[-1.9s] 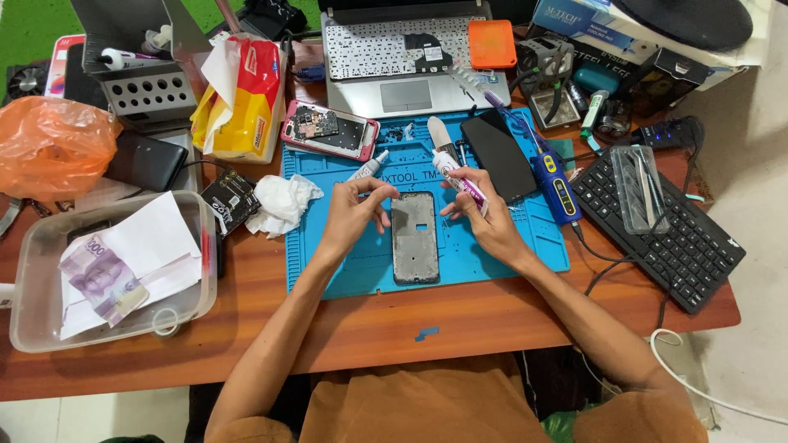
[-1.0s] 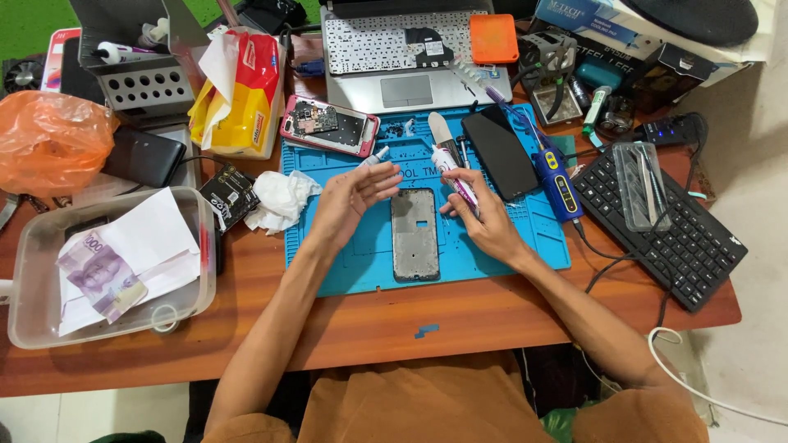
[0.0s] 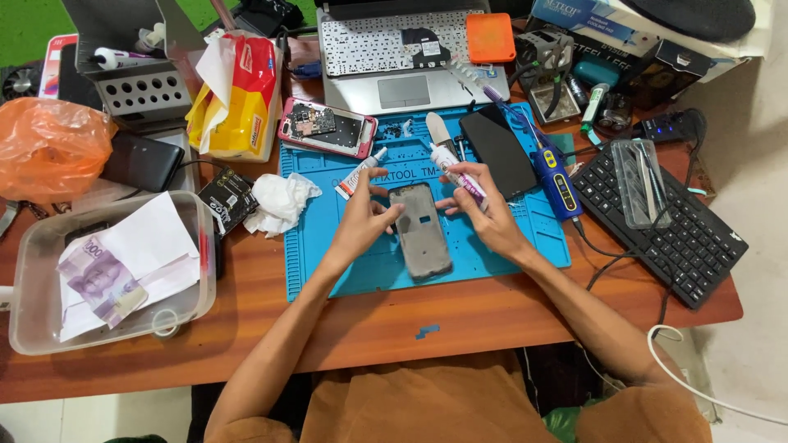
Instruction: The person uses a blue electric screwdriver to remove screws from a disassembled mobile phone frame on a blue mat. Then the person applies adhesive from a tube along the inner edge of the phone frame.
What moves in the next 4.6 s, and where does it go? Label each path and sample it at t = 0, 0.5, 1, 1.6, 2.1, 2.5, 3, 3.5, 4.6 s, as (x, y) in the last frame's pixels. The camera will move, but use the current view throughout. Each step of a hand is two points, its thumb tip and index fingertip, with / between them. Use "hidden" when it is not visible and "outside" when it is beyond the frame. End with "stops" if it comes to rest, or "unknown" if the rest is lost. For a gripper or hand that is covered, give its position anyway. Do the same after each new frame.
gray phone frame: (421, 230) (436, 212) (425, 199) (403, 205) (408, 204) stops
white and purple adhesive tube: (461, 176) (486, 174) (484, 183) (457, 193) (452, 196) (450, 200) stops
left hand: (398, 206)/(385, 171) (409, 214)/(416, 190) (406, 233)/(425, 194) (385, 179)/(425, 186) (391, 187)/(424, 184) (394, 187)/(429, 190) stops
right hand: (457, 188)/(450, 167) (480, 186)/(480, 163) (486, 186)/(481, 164) (464, 195)/(454, 177) (454, 204)/(447, 186) (451, 204)/(444, 187) stops

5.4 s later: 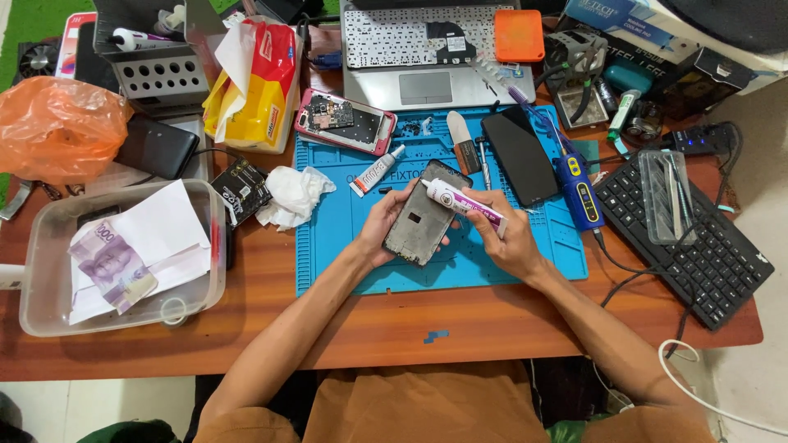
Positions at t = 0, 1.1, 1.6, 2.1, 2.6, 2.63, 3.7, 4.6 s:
white and purple adhesive tube: (467, 206) (466, 206) (462, 211) (462, 212) (461, 212) (460, 212) (457, 218) (455, 221)
left hand: (410, 186)/(448, 194) (394, 177)/(430, 177) stops
right hand: (470, 212)/(463, 198) (469, 213)/(461, 198) (463, 216)/(456, 203) (462, 220)/(455, 204) (462, 219)/(454, 205) (462, 220)/(454, 206) (458, 226)/(449, 212) (459, 228)/(450, 215)

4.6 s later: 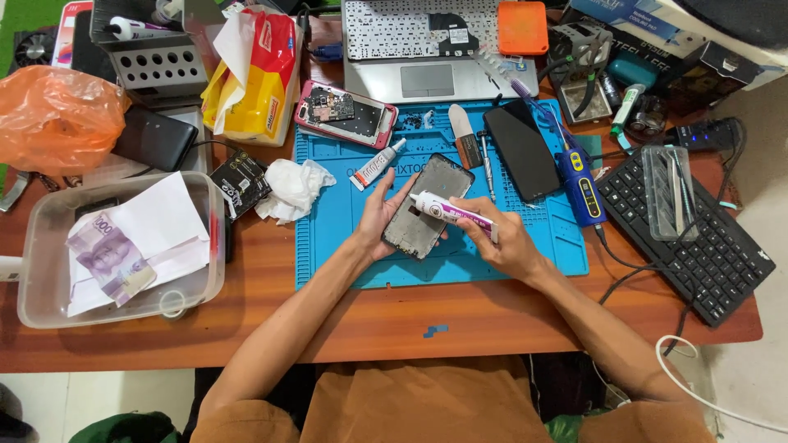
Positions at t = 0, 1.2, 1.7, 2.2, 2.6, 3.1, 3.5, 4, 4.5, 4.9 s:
white and purple adhesive tube: (456, 215) (450, 223) (447, 227) (449, 224) (447, 224) (441, 234) stops
left hand: (393, 168)/(430, 173) (394, 169)/(429, 174) (397, 171)/(428, 174) (399, 173)/(430, 174) (407, 180)/(433, 176) (410, 188)/(432, 187) (409, 191)/(430, 189) (414, 186)/(440, 189) stops
right hand: (460, 222)/(451, 209) (453, 229)/(443, 214) (452, 233)/(441, 217) (450, 232)/(443, 216) (451, 232)/(441, 214) (446, 239)/(435, 224) stops

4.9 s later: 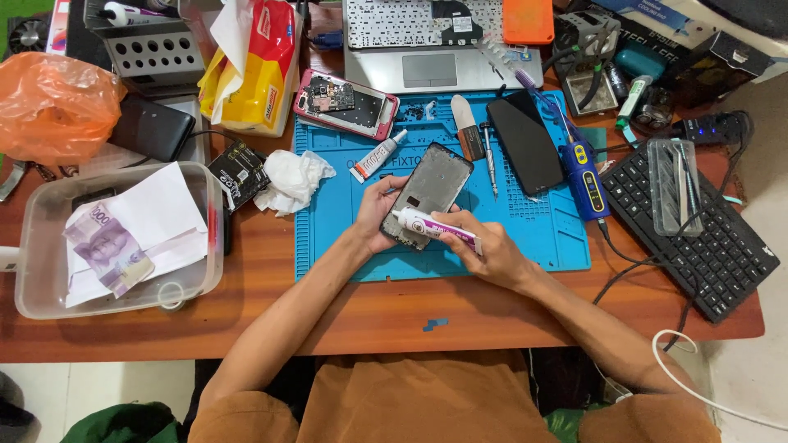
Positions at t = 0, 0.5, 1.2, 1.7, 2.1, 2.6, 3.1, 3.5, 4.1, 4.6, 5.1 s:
white and purple adhesive tube: (438, 230) (434, 236) (431, 241) (432, 240) (433, 239) (455, 219) (517, 176) (442, 219) (436, 220) stops
left hand: (410, 179)/(441, 182) (413, 177)/(448, 181) (412, 175)/(446, 180) (413, 176)/(446, 181) (413, 178)/(447, 181) (406, 180)/(437, 183) (414, 174)/(445, 179) (411, 184)/(439, 194) stops
right hand: (442, 234)/(430, 219) (441, 242)/(428, 226) (436, 246)/(423, 230) (437, 247)/(426, 233) (438, 243)/(425, 228) (453, 227)/(445, 209) (537, 179)/(523, 164) (444, 226)/(438, 207) (437, 224)/(427, 205) stops

